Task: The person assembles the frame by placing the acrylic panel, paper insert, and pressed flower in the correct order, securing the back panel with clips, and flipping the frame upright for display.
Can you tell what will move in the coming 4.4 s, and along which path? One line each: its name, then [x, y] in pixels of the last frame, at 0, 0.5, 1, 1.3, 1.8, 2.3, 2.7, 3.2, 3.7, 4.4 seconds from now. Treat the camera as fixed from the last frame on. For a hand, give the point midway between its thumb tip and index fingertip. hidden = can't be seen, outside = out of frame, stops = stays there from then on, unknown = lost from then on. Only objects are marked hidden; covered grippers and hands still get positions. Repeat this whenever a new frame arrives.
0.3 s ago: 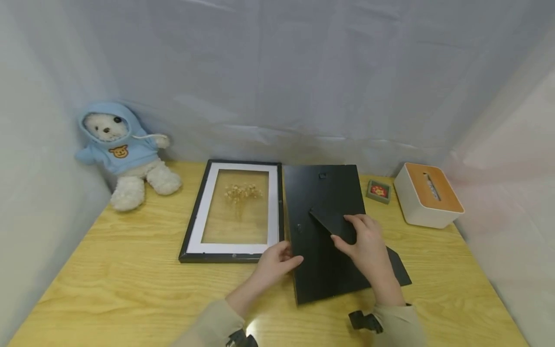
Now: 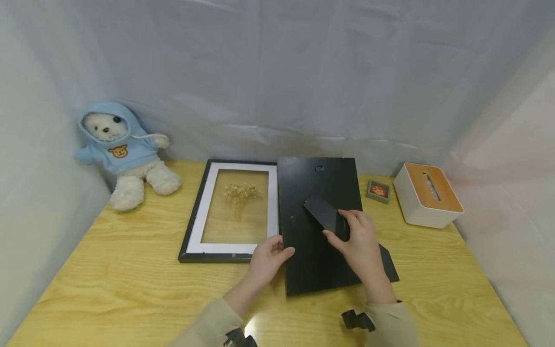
black back panel with kickstand: [323, 221] [306, 207] [292, 202] [279, 202] [257, 190] [246, 195] [243, 202] [238, 204] stops
left hand: [287, 245] [269, 230] [250, 226] [235, 222] [191, 213] [184, 223] stops
right hand: [323, 221] [332, 222] [323, 230] [310, 232] [281, 218] [269, 220] [266, 223] [263, 223] [262, 229] [259, 225]

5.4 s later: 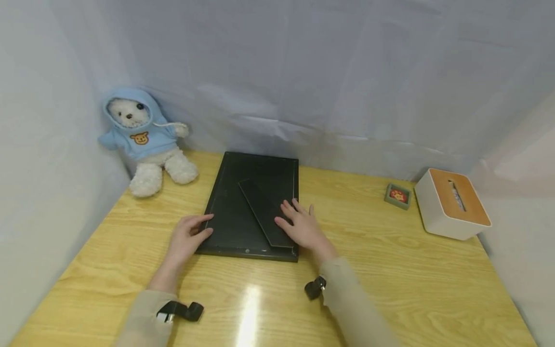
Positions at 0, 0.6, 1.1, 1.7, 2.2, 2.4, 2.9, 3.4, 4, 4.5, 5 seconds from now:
right hand: [272, 209] [279, 209] [282, 211] stops

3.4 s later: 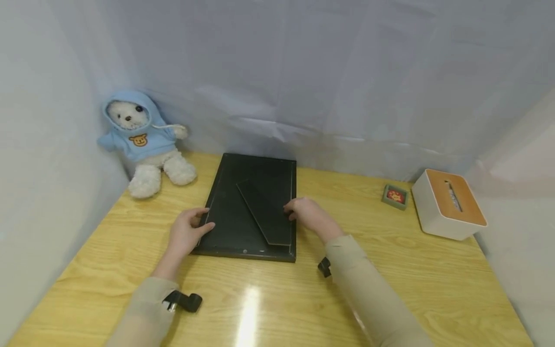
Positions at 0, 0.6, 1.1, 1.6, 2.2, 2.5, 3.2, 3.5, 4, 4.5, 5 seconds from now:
right hand: [280, 213] [280, 212] [280, 213] [280, 213] [279, 212] [256, 208] [207, 210] [206, 210] [207, 211] [206, 210] [212, 210]

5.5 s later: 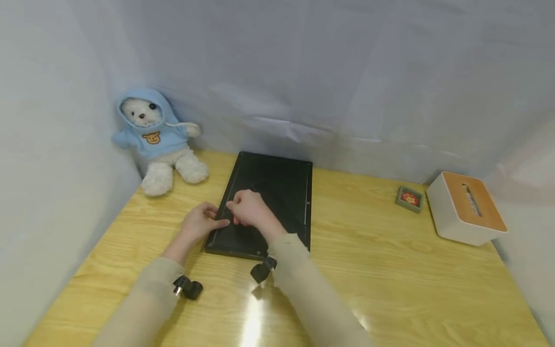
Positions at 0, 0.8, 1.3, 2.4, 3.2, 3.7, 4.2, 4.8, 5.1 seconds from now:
black back panel with kickstand: [266, 203] [266, 203] [266, 203] [266, 203] [267, 203] [273, 221] stops
black picture frame with white mat and pressed flower: [266, 204] [266, 204] [266, 204] [266, 204] [267, 204] [273, 222] stops
left hand: [218, 214] [222, 232] [224, 241] [227, 241] [221, 198] [225, 200] [233, 192] stops
right hand: [225, 208] [267, 242] [267, 245] [268, 244] [270, 244] [282, 266] stops

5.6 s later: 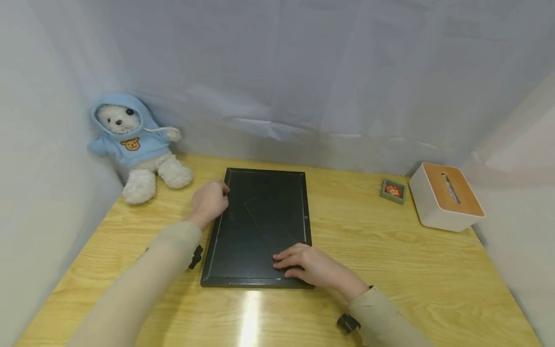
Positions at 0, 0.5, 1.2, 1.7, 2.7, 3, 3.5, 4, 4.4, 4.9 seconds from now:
right hand: [272, 268] [273, 268] [273, 268] [288, 201] [293, 195] [291, 193] [293, 188] stops

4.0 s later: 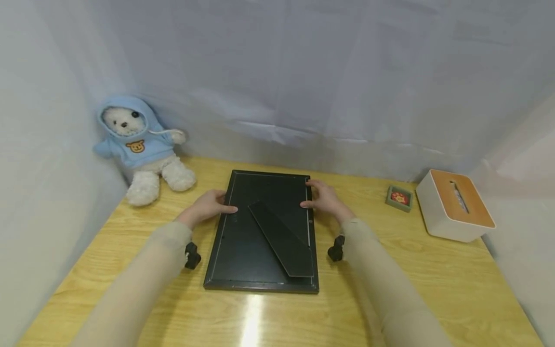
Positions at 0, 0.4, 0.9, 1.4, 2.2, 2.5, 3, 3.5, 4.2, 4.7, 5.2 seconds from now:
black back panel with kickstand: [266, 225] [266, 225] [266, 225] [266, 225] [267, 224] [271, 205] [279, 185] [282, 177] [283, 178] [279, 180] [278, 183]
black picture frame with white mat and pressed flower: [266, 226] [266, 226] [266, 226] [266, 226] [267, 225] [271, 206] [279, 185] [282, 175] [283, 176] [280, 175] [278, 178]
right hand: [296, 192] [294, 191] [294, 191] [300, 208] [300, 208] [309, 193] [326, 170] [330, 166] [331, 170] [327, 180] [327, 186]

